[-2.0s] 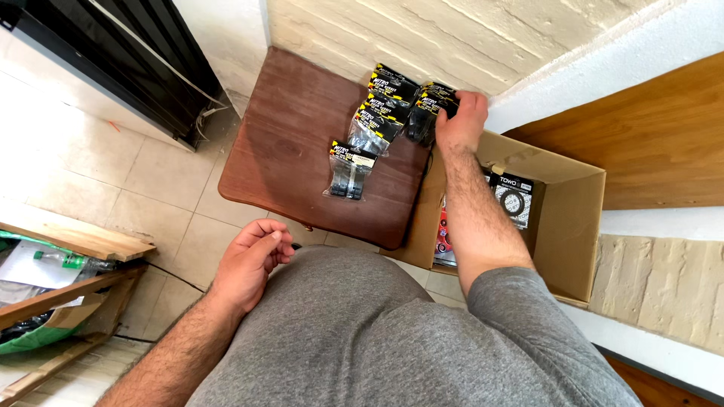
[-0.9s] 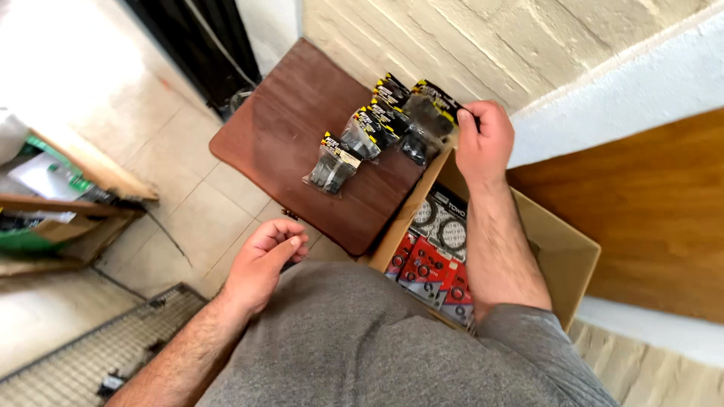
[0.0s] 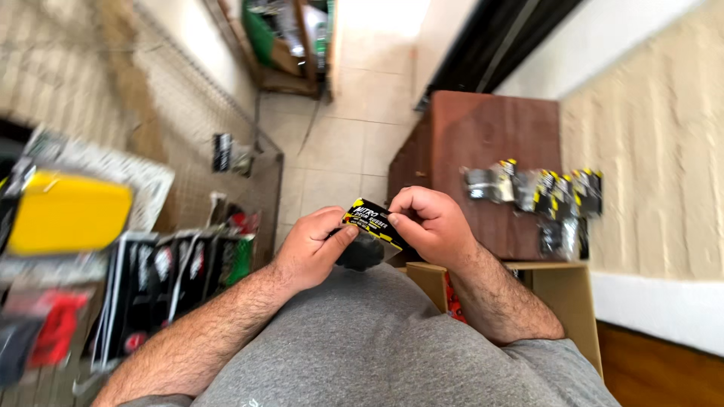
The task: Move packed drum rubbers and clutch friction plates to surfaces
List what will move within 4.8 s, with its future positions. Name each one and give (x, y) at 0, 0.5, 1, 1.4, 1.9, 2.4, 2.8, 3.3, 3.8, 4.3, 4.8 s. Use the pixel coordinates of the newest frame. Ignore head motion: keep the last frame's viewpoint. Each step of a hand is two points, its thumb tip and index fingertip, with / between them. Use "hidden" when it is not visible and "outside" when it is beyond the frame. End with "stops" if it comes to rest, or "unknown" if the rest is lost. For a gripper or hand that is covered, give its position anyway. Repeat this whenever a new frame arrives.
Nitro drum rubber pack: (369, 235) (223, 360) outside outside outside outside outside outside outside stops
left hand: (352, 227)/(351, 237) (200, 343)/(215, 348) outside outside outside outside outside outside outside outside (264, 354)/(264, 342)
right hand: (389, 216)/(389, 219) (239, 332)/(237, 326) outside outside outside outside outside outside (52, 403)/(62, 402) (179, 401)/(173, 399) (360, 296)/(359, 287)

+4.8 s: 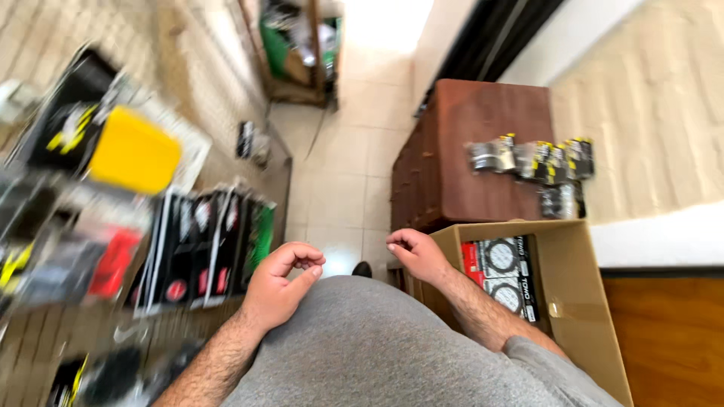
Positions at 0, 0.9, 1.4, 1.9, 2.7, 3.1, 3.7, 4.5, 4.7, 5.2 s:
Nitro drum rubber pack: (561, 201) (561, 201) (561, 201) (524, 203) (489, 111) (497, 119) (412, 142) (218, 325) (182, 390) outside
left hand: (319, 268)/(320, 257) (466, 181)/(472, 181) (460, 135)/(465, 138) (454, 102)/(458, 107) (489, 93)/(497, 100) (487, 107)/(493, 116) (395, 149)/(399, 145) (221, 320)/(228, 323) (187, 379)/(193, 384) outside
right hand: (390, 247)/(388, 240) (458, 235)/(460, 234) (523, 179)/(555, 186) (500, 199)/(525, 208) (464, 134)/(489, 113) (488, 149)/(524, 135) (433, 143)/(427, 151) (242, 286)/(230, 277) (202, 340)/(199, 339) (83, 375)/(69, 366)

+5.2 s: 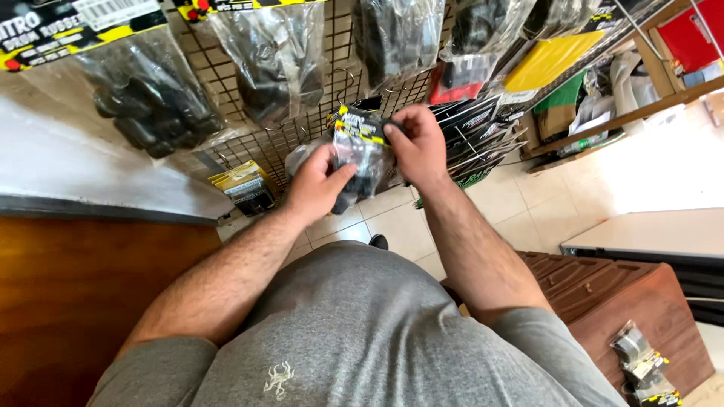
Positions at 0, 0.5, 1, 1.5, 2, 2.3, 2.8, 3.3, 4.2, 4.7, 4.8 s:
Nitro drum rubber pack: (360, 147) (348, 132) (351, 133) (356, 124) stops
Nitro drum rubber pack with barcode sticker: (636, 350) (636, 350) (636, 350) (636, 350) (636, 350) (636, 350) (636, 353) (659, 341) (483, 241) (370, 232) (361, 231)
left hand: (357, 172)/(353, 156) (343, 155)/(331, 133) (357, 183)/(329, 147) (365, 231)/(373, 205) (431, 249)/(438, 249) (489, 256)/(495, 254) (542, 255)/(548, 257) (559, 256)/(557, 258) (453, 237)/(471, 226) (367, 228)/(370, 217) (359, 228)/(362, 219)
right hand: (387, 128)/(395, 115) (367, 114)/(371, 101) (375, 114)/(373, 101) (414, 232)/(418, 224) (507, 340)/(507, 336) (592, 375)/(594, 372) (630, 373)/(632, 375) (657, 353)/(657, 360) (519, 231)/(522, 238) (399, 215)/(406, 219) (389, 211)/(398, 215)

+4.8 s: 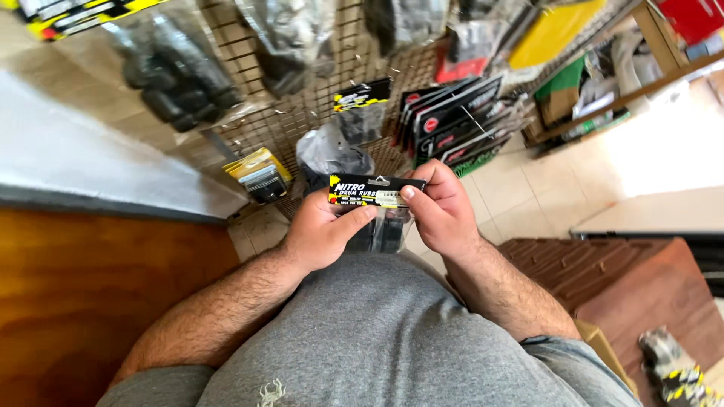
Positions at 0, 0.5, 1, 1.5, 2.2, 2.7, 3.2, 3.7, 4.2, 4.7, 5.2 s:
Nitro drum rubber pack with barcode sticker: (377, 210) (338, 223) (334, 222) (268, 165) (259, 157) (254, 163) (249, 161) (241, 155) stops
left hand: (373, 209)/(375, 200) (338, 220)/(336, 217) (321, 215)/(328, 215) (259, 154)/(261, 162) (251, 144)/(245, 143) (242, 146)/(232, 134) (227, 150)/(212, 139) (235, 170)/(196, 159) (411, 213)/(420, 207) (534, 231)/(547, 230) (577, 241)/(580, 241)
right hand: (402, 190)/(410, 194) (350, 203)/(351, 203) (346, 206)/(341, 200) (284, 159)/(277, 143) (274, 146)/(270, 125) (267, 152)/(265, 130) (268, 149)/(265, 130) (340, 203)/(336, 194) (516, 276)/(517, 271) (678, 380)/(690, 393) (669, 385)/(662, 383)

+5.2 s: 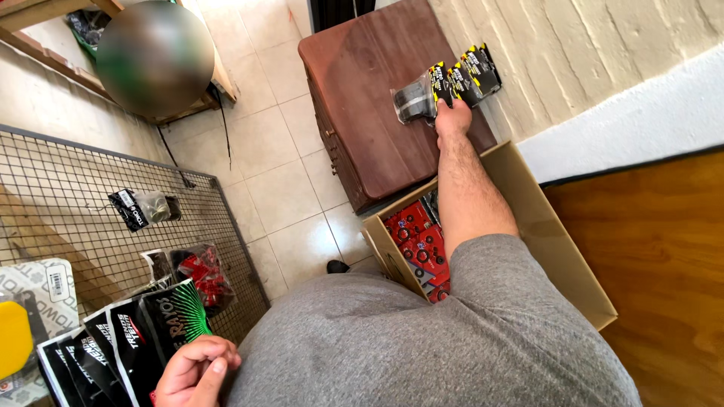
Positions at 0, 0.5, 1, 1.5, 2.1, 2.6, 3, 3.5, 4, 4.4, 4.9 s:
Nitro drum rubber pack: (421, 96) (348, 120) outside outside outside outside outside outside stops
Nitro drum rubber pack: (462, 84) (462, 84) (462, 84) (462, 84) (462, 84) (462, 84) (462, 84) (462, 84) (462, 84) (462, 84) (439, 101)
left hand: (222, 358)/(223, 352) (222, 360)/(224, 353) outside/(164, 398) outside outside outside outside outside outside outside (225, 331)/(225, 325)
right hand: (442, 100)/(441, 103) (379, 111)/(386, 113) (229, 343)/(241, 335) outside outside outside outside outside (268, 391)/(269, 390) (391, 193)/(391, 178) (459, 103)/(464, 105)

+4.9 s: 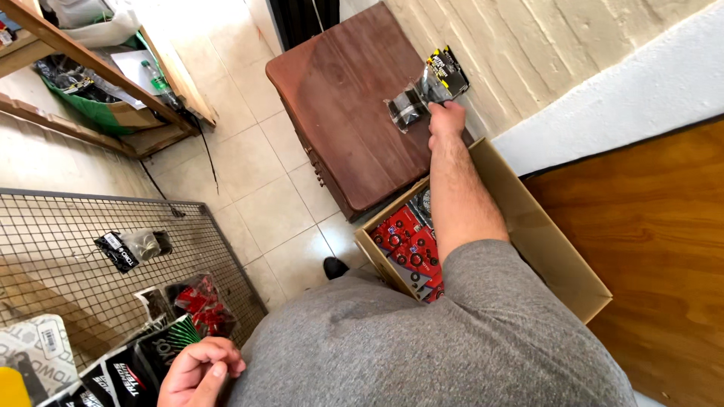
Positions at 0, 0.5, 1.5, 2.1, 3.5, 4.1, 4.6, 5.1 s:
Nitro drum rubber pack: (412, 103) (408, 97) (235, 328) outside outside outside outside outside
left hand: (223, 364)/(223, 358) (224, 336)/(224, 331) (200, 335)/(212, 350) outside outside outside outside outside
right hand: (432, 102)/(438, 104) (423, 104)/(422, 107) (241, 308)/(223, 300) outside outside outside outside outside

